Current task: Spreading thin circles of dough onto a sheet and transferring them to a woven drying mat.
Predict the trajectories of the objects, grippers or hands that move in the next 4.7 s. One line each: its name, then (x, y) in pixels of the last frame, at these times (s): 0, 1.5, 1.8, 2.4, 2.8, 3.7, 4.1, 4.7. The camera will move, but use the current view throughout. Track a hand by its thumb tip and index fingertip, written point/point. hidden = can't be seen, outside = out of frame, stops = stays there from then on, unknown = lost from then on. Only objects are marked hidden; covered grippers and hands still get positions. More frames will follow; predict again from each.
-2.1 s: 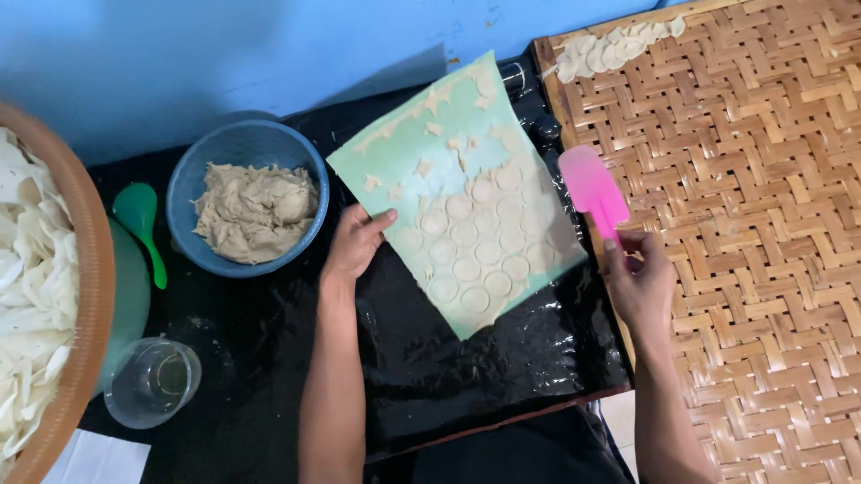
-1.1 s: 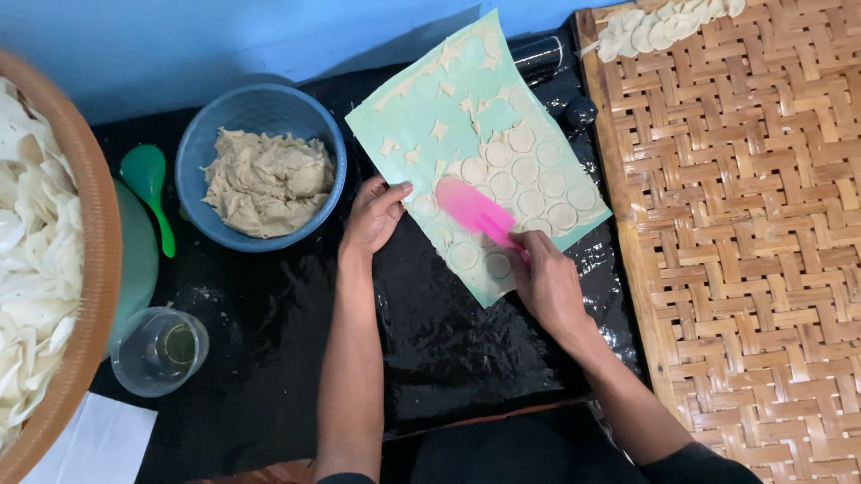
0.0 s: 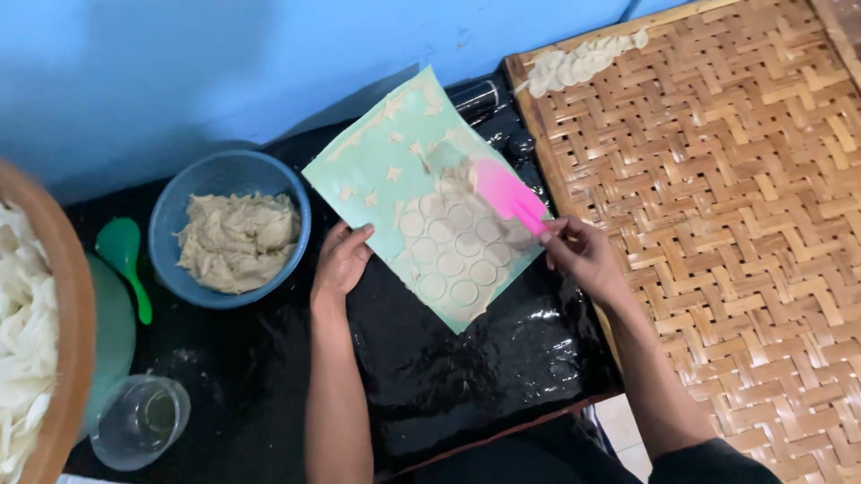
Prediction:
pink spatula: (511, 196) (555, 151) (466, 235) (450, 214) (452, 213) (454, 215) (451, 214) (445, 221)
thin dough circle: (474, 176) (611, 53) stops
right hand: (544, 239)/(539, 232) (583, 195)/(589, 181) (501, 270)/(504, 256) (480, 253)/(487, 239) (486, 249)/(491, 236) (492, 243)/(489, 229) (492, 244)/(489, 226) (480, 245)/(484, 237)

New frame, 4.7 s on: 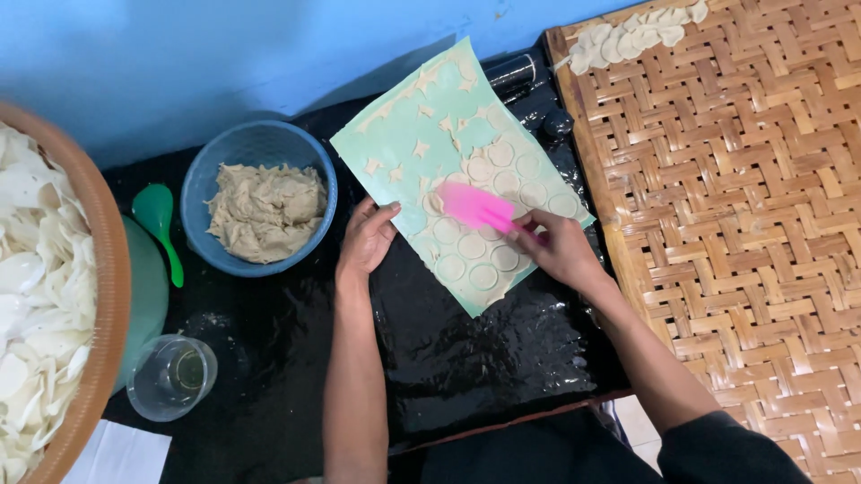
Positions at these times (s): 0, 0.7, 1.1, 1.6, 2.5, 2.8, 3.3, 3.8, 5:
pink spatula: (478, 207) (569, 148) (714, 63) (729, 51) (518, 203) (516, 216) (509, 221) (500, 224) (727, 53)
thin dough circle: (435, 202) (530, 127) (698, 23) (691, 25) (691, 25) (691, 25) (691, 25) (691, 25) hidden
thin dough circle: (465, 210) (465, 210) (465, 210) (465, 210) (465, 210) (465, 210) (465, 210) (463, 212) (699, 21)
right hand: (512, 234)/(517, 227) (594, 192)/(592, 193) (717, 104)/(728, 103) (734, 91)/(746, 86) (546, 243)/(554, 231) (549, 252)/(557, 244) (540, 253)/(549, 244) (536, 258)/(536, 253) (729, 88)/(738, 88)

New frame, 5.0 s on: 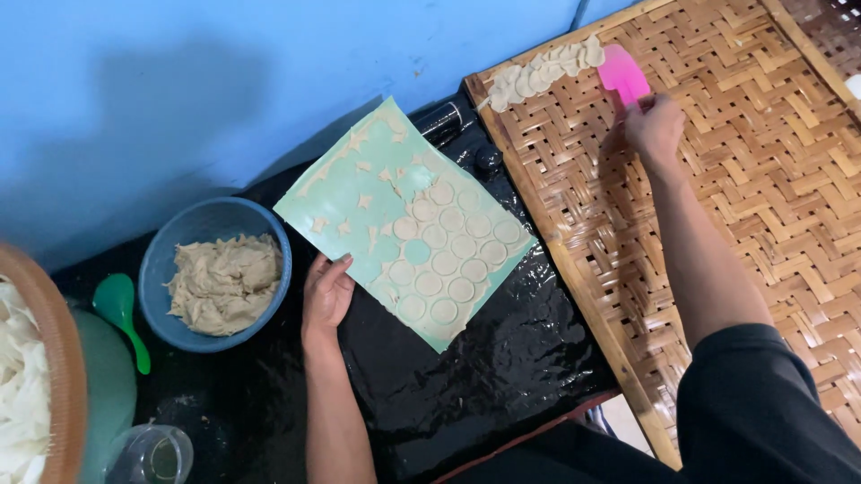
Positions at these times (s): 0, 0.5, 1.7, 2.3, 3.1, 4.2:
pink spatula: (624, 77) (600, 89) (452, 236) (455, 248) (441, 220) (453, 239)
right hand: (633, 106)/(641, 105) (616, 139)/(624, 129) (482, 269)/(486, 256) (487, 277)/(493, 266) (475, 251)/(479, 239) (488, 267)/(498, 257)

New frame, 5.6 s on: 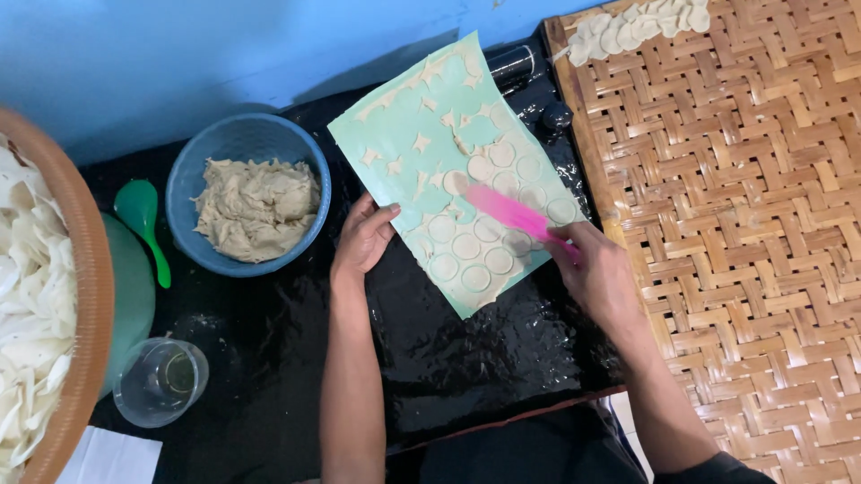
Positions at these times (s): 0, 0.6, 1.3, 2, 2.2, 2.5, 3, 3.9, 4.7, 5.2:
pink spatula: (510, 212) (507, 197) (527, 179) (617, 87) (620, 89) (633, 84) (537, 188) (528, 186) (519, 172) (514, 144)
thin dough circle: (456, 183) (456, 183) (484, 156) (584, 57) (578, 64) stops
thin dough circle: (480, 168) (480, 168) (480, 168) (480, 168) (480, 168) (480, 168) (480, 168) (480, 168) (476, 163) (473, 127)
right hand: (548, 246)/(553, 231) (536, 231)/(545, 220) (556, 224)/(555, 217) (631, 122)/(638, 121) (632, 122)/(645, 119) (648, 130)/(660, 124) (561, 227)/(571, 220) (554, 220)/(564, 212) (554, 205)/(553, 201) (544, 190)/(544, 186)

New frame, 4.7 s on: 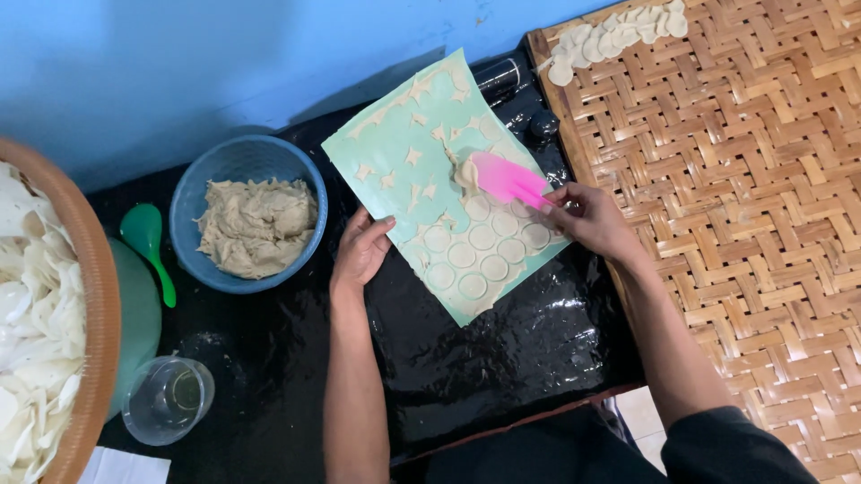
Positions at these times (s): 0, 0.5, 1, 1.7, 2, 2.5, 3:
pink spatula: (510, 180) (502, 154) (488, 178) (514, 167) (500, 186) (509, 190) (497, 162)
thin dough circle: (468, 173) (462, 140) (449, 170) (455, 164) stops
right hand: (546, 211)/(545, 208) (534, 197)/(534, 193) (522, 209)/(522, 206) (549, 201)/(550, 185) (541, 217)/(538, 201) (547, 222)/(545, 209) (541, 191)/(538, 177)

